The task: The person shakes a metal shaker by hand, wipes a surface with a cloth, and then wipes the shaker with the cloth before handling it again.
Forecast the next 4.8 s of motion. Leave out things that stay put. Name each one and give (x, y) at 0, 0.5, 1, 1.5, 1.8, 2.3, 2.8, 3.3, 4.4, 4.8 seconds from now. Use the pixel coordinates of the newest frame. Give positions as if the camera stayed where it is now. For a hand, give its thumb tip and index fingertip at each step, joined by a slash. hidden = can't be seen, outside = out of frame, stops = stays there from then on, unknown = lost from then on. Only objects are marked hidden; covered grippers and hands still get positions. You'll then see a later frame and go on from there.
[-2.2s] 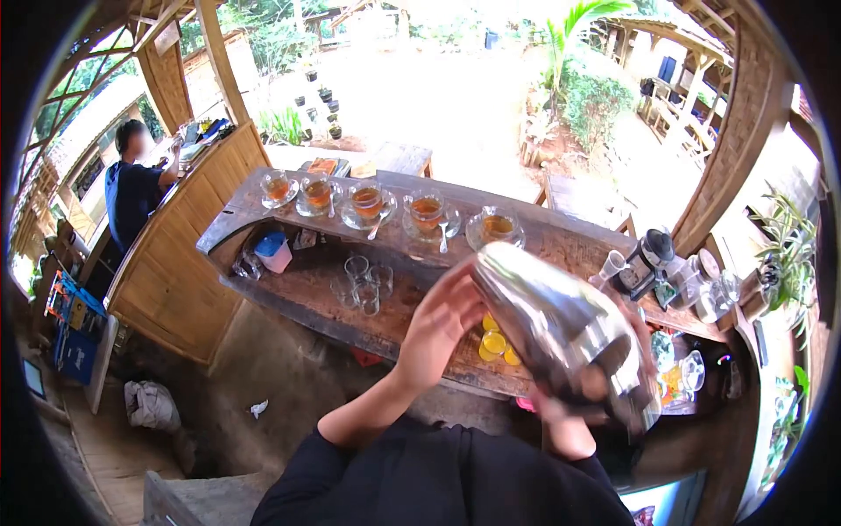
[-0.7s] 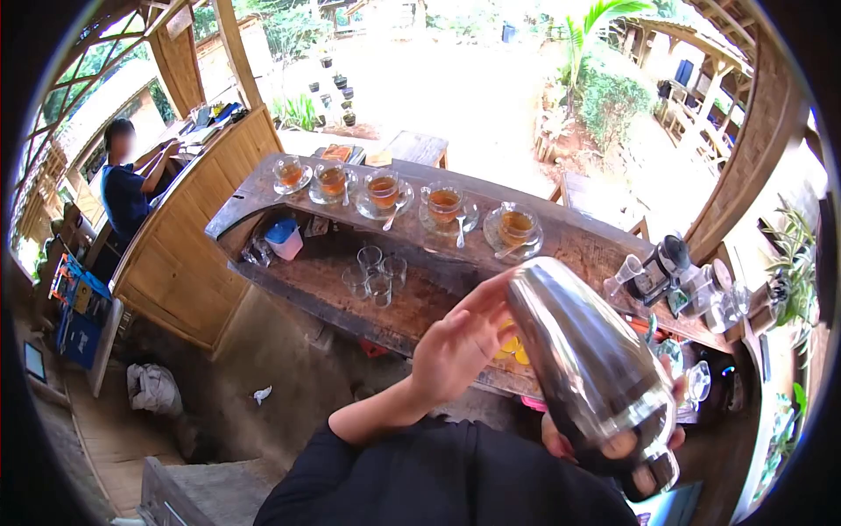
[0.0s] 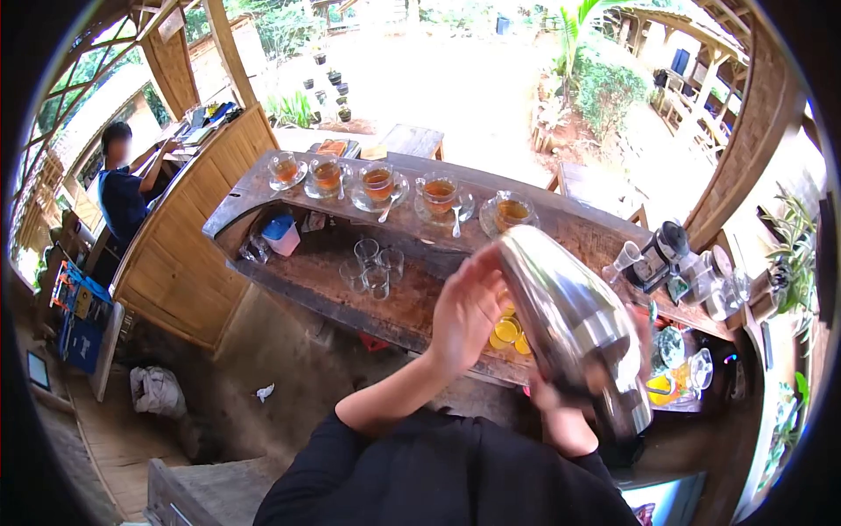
stainless steel cocktail shaker: (574, 329) (603, 370) (546, 292) (553, 342) (559, 358) (516, 349) (452, 306) (508, 325) (604, 408) (573, 334)
left hand: (466, 268)/(503, 240) (493, 313)/(523, 252) (450, 261)/(481, 228) (442, 283)/(486, 254) (432, 281)/(487, 244) (364, 300)/(413, 245) (327, 293)/(375, 243) (401, 269)/(430, 244) (445, 320)/(490, 281) (448, 298)/(481, 260)
right hand: (581, 366)/(613, 300) (533, 372)/(644, 299) (524, 357)/(616, 292) (501, 395)/(620, 313) (514, 431)/(642, 419) (477, 370)/(561, 285) (481, 350)/(543, 293) (511, 374)/(603, 334) (567, 449)/(612, 350) (537, 368)/(639, 313)

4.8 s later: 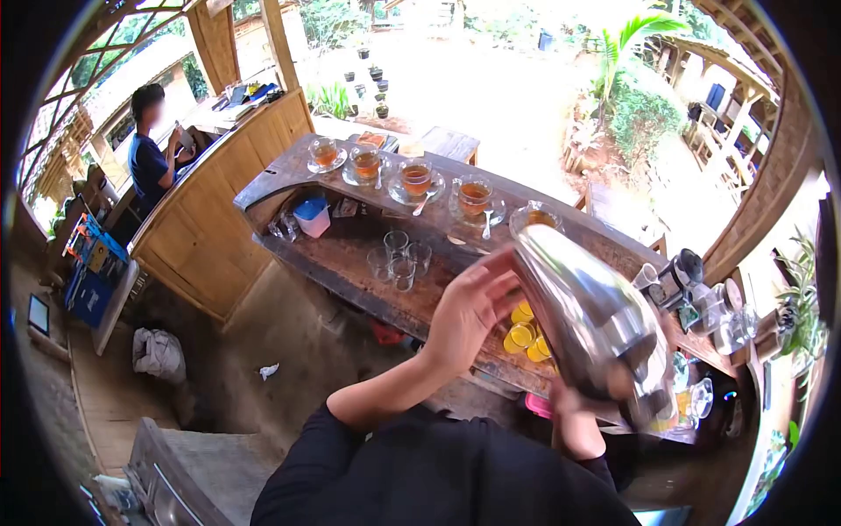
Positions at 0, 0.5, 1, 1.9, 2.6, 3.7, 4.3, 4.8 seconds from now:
stainless steel cocktail shaker: (594, 326) (605, 359) (567, 294) (562, 278) (596, 320) (558, 282) (569, 312) (591, 370)
left hand: (487, 279)/(517, 253) (453, 291)/(511, 258) (445, 252)/(499, 230) (446, 243)/(500, 217) (458, 247)/(509, 230) (460, 243)/(492, 214) (450, 249)/(494, 219) (498, 303)/(517, 255)
right hand: (559, 355)/(653, 314) (635, 419)/(652, 329) (567, 358)/(627, 307) (555, 356)/(645, 280) (552, 363)/(647, 291) (536, 343)/(615, 281) (541, 372)/(577, 342) (559, 401)/(632, 367)

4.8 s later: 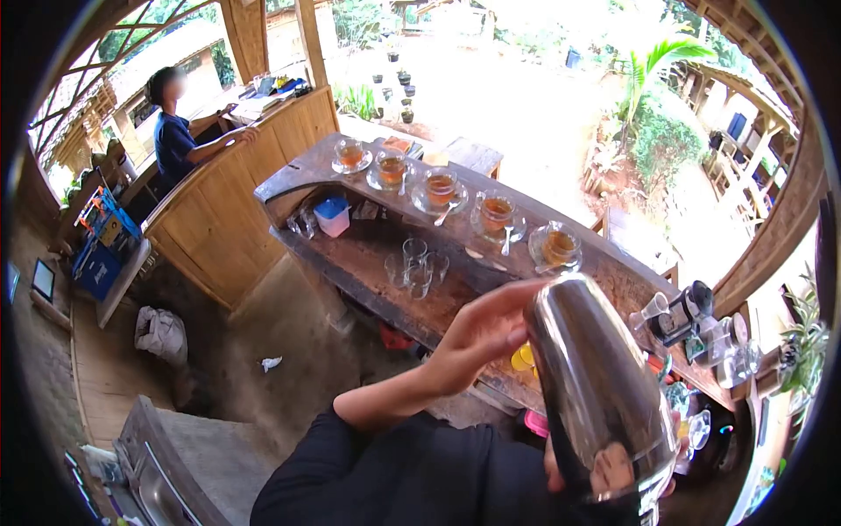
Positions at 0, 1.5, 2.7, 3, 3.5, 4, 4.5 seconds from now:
stainless steel cocktail shaker: (602, 394) (606, 375) (567, 366) (564, 356) (520, 294) (481, 299) (481, 341)
left hand: (522, 323)/(544, 278) (488, 300)/(546, 266) (449, 291)/(506, 266) (446, 274)/(498, 254) (459, 304)/(458, 272) (403, 294)/(402, 284) (397, 301)/(427, 288)
right hand: (566, 422)/(639, 394) (563, 423)/(647, 340) (523, 394)/(596, 331) (522, 400)/(583, 327) (509, 324)/(580, 289) (494, 343)/(540, 317) (525, 369)/(527, 321)

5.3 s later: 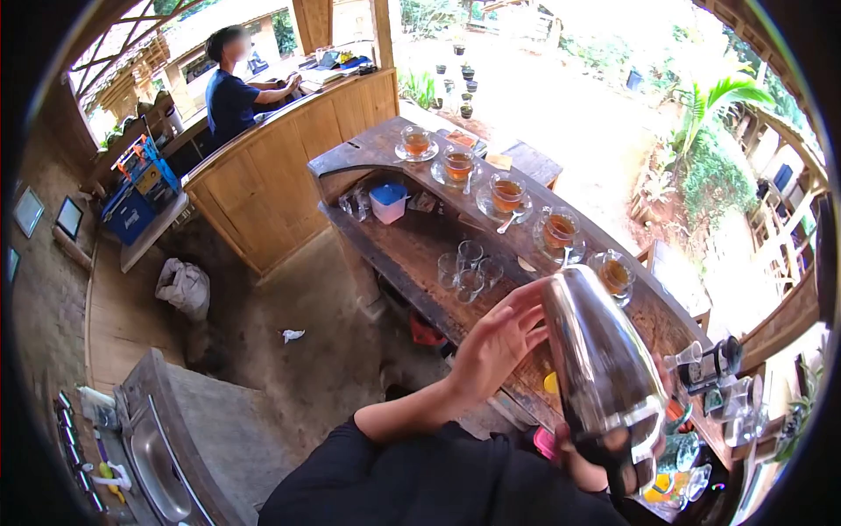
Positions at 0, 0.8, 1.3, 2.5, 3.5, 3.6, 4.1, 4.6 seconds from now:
stainless steel cocktail shaker: (605, 375) (625, 340) (616, 363) (579, 328) (616, 359) (608, 356) (579, 304) (561, 337)
left hand: (507, 308)/(550, 278) (526, 295)/(557, 266) (502, 300)/(553, 270) (499, 279)/(544, 263) (554, 305)/(571, 284) (546, 306)/(559, 284) (517, 306)/(508, 271) (483, 298)/(492, 288)
right hand: (680, 374)/(620, 331) (653, 411)/(670, 351) (641, 417)/(643, 359) (550, 371)/(646, 340) (551, 371)/(612, 335) (555, 374)/(618, 334) (598, 351)/(623, 324) (538, 380)/(611, 369)

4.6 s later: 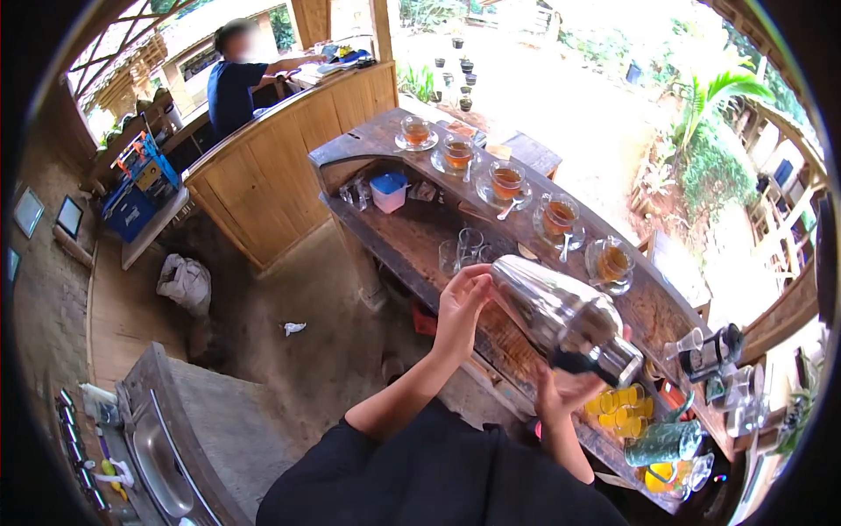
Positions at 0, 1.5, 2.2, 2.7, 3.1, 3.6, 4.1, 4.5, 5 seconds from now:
stainless steel cocktail shaker: (562, 316) (619, 369) (620, 326) (620, 378) (596, 302) (544, 331) (530, 318) stops
left hand: (484, 277)/(493, 268) (493, 276)/(546, 236) (547, 259)/(561, 217) (537, 326)/(585, 258) (519, 243)/(553, 230) (500, 316)/(510, 306) (519, 312)/(529, 289) (538, 288)/(560, 298) (572, 480)/(565, 495)
right hand: (540, 361)/(613, 348) (666, 440)/(667, 349) (598, 410)/(641, 329) (666, 410)/(635, 365) (571, 334)/(647, 309) (532, 348)/(577, 312) (514, 326)/(559, 306) (550, 353)/(585, 353) (550, 518)/(565, 524)

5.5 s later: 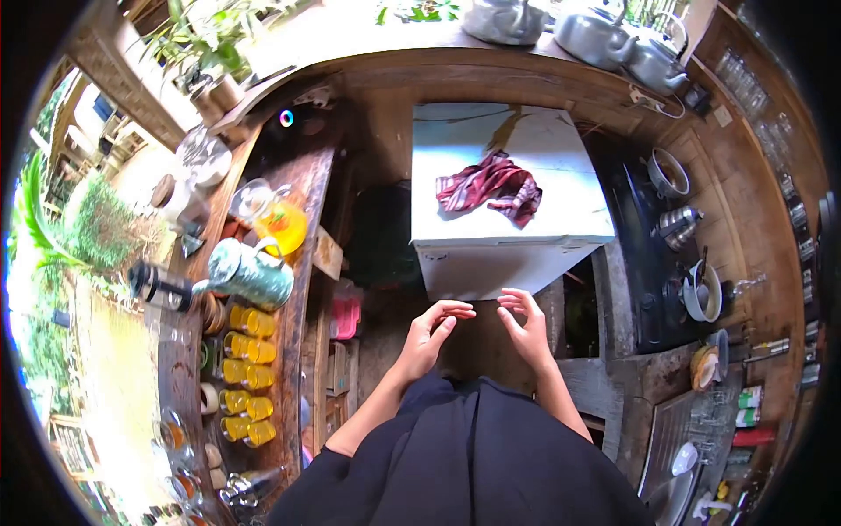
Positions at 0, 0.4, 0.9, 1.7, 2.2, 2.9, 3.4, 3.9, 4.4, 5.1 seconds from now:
red striped cloth: (490, 187) (490, 187) (489, 180) (516, 151) (517, 152) (481, 140) (404, 195) hidden hidden hidden
left hand: (455, 318)/(468, 308) (498, 240)/(508, 238) (503, 175)/(503, 183) (534, 166)/(541, 170) (511, 177)/(524, 172) (421, 190)/(440, 181) (298, 341)/(299, 317) (291, 432)/(283, 409) (286, 481)/(277, 469) (243, 498)/(225, 514)
right hand: (501, 310)/(506, 291) (538, 221)/(544, 208) (529, 161)/(532, 165) (541, 153)/(541, 133) (538, 178)/(528, 141) (462, 172)/(459, 156) (308, 310)/(294, 303) (274, 369)/(271, 356) (256, 416)/(247, 414) (226, 510)/(212, 509)

